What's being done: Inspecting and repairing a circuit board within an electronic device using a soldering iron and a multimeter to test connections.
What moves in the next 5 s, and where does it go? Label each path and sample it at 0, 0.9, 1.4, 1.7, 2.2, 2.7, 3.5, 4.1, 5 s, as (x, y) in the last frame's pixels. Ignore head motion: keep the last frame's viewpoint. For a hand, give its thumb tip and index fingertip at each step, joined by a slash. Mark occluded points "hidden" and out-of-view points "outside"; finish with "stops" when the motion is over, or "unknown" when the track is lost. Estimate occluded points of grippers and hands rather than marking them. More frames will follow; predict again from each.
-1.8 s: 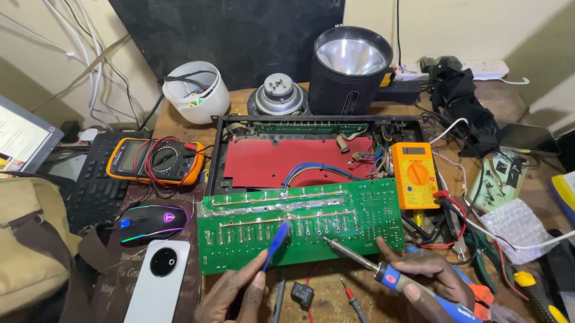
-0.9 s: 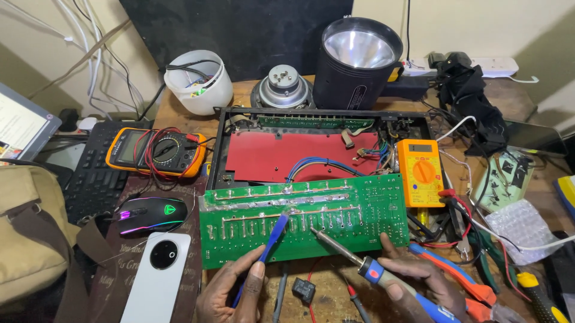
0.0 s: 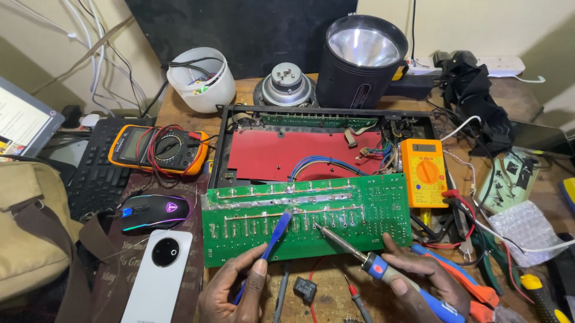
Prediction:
blue and grey soldering iron: (385, 273) (403, 280) (420, 281) (431, 281) (425, 291) (430, 294) (419, 294) (419, 300) (453, 280)
blue toothbrush: (271, 244) (271, 244) (275, 243) (278, 240) (281, 240) (282, 242) (283, 245) (338, 231) (354, 283)
left hand: (263, 262)/(267, 245) (263, 261)/(265, 244) (266, 262)/(269, 245) (268, 262)/(272, 244) (275, 262)/(276, 245) (275, 262)/(278, 245) (274, 262)/(278, 245) (331, 256)/(336, 226) (336, 304)/(347, 279)
right hand: (393, 279)/(386, 257) (416, 291)/(407, 268) (432, 290)/(420, 264) (446, 286)/(436, 271) (433, 297)/(428, 276) (443, 300)/(437, 279) (433, 301)/(430, 278) (432, 310)/(433, 292) (472, 301)/(475, 276)

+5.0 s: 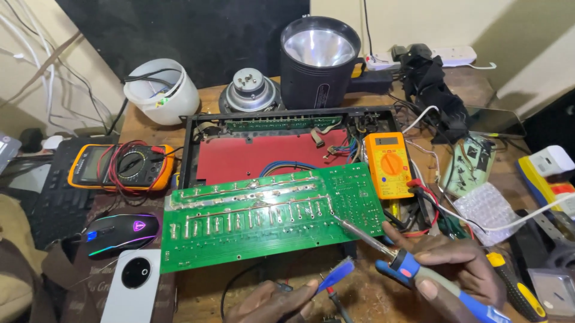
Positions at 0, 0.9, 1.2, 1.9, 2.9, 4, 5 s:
blue and grey soldering iron: (411, 270) (408, 276) (407, 274) (415, 270) (421, 239) (370, 233) (432, 224)
blue toothbrush: (323, 284) (286, 257) (295, 251) (301, 237) (203, 265) (223, 289) (207, 307)
left hand: (307, 306)/(314, 281) (277, 277)/(274, 252) (287, 272)/(285, 244) (292, 259)/(292, 229) (215, 270)/(207, 245) (229, 310)/(229, 273) (307, 302)/(301, 278)
right hand: (429, 288)/(431, 264) (414, 290)/(415, 270) (416, 282)/(415, 268) (428, 279)/(425, 264) (446, 255)/(433, 223) (386, 275)/(367, 229) (443, 266)/(432, 223)

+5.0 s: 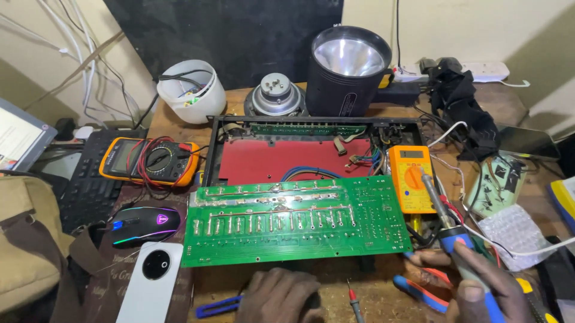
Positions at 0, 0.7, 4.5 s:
blue and grey soldering iron: (457, 244) (458, 259) hidden
left hand: (324, 311)/(317, 286) (383, 295)/(379, 279) (245, 147)/(249, 137)
right hand: (467, 289)/(456, 242) (471, 302)/(458, 259) (552, 294)/(530, 290)

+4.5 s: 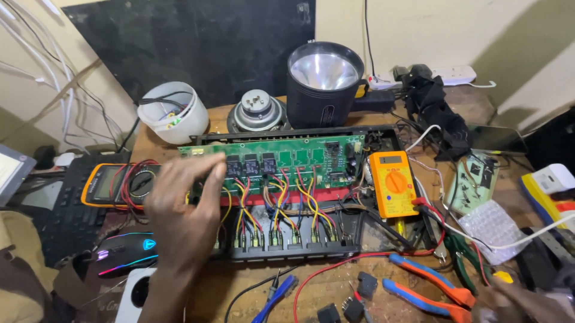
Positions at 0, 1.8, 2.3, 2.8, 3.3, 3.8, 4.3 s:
grey multimeter probe with red lead: (361, 305) (361, 305) (433, 303) (526, 301) (330, 187) (321, 184) (296, 168)
grey multimeter probe with black lead: (272, 292) hidden (211, 248) (236, 274) (235, 287) (212, 207) (255, 137)
left hand: (222, 166)/(226, 157) (294, 308)/(281, 319) (220, 266)/(220, 254) (238, 279)/(245, 262) (226, 288)/(248, 256) (231, 209)/(237, 194) (265, 146)/(270, 142)
right hand: (531, 281)/(511, 279) outside unknown

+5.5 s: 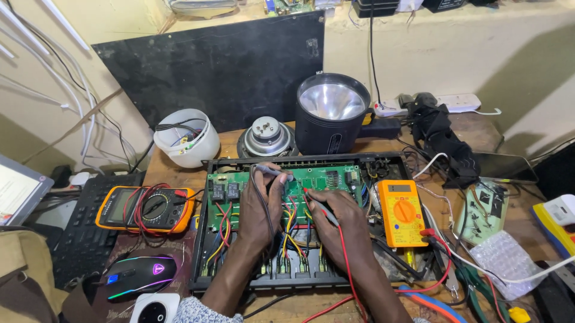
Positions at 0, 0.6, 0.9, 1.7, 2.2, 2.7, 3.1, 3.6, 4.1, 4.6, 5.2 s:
grey multimeter probe with red lead: (322, 208) (316, 206) (317, 206) (317, 223) (301, 215) (279, 203) stops
grey multimeter probe with black lead: (270, 171) (273, 170) (275, 171) (290, 214) (351, 194) (337, 194) stops
left hand: (282, 175)/(281, 173) (285, 173)/(281, 170) (287, 174)/(279, 171) (302, 207)/(306, 189) (302, 213)/(306, 191) (292, 201)/(294, 189) stops
right hand: (312, 204)/(307, 190) (311, 206)/(307, 194) (311, 206)/(307, 192) (316, 220)/(309, 208) (340, 196)/(344, 190) (327, 192)/(322, 185) stops

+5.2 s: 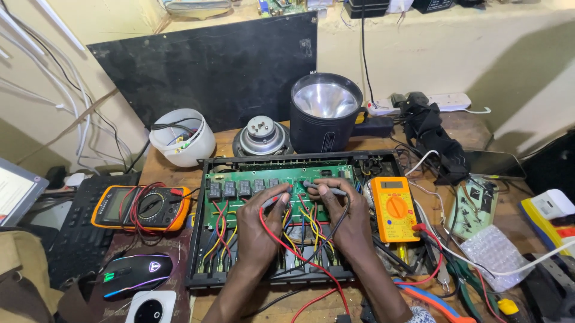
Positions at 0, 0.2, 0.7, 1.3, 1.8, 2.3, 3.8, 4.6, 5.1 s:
grey multimeter probe with red lead: (273, 200) (271, 199) (270, 196) (265, 180) (265, 179) (266, 179) (275, 175) (280, 176) (280, 176)
grey multimeter probe with black lead: (327, 188) (328, 188) (327, 187) (330, 188) (329, 188) (329, 189) (344, 203) (335, 202) (335, 203)
left hand: (287, 195)/(290, 185) (286, 194)/(288, 185) (282, 193)/(285, 183) (274, 179)/(281, 179) (279, 178)/(280, 176) (278, 179)/(279, 177) (288, 173)/(294, 177) (291, 175)/(296, 179) (294, 175)/(296, 181)
right hand: (320, 186)/(313, 184) (323, 183)/(316, 183) (323, 182)/(316, 182) (326, 182)/(319, 184) (327, 183)/(317, 181) (325, 184)/(316, 182) (336, 201)/(331, 191) (329, 202)/(323, 188) (328, 203)/(319, 190)

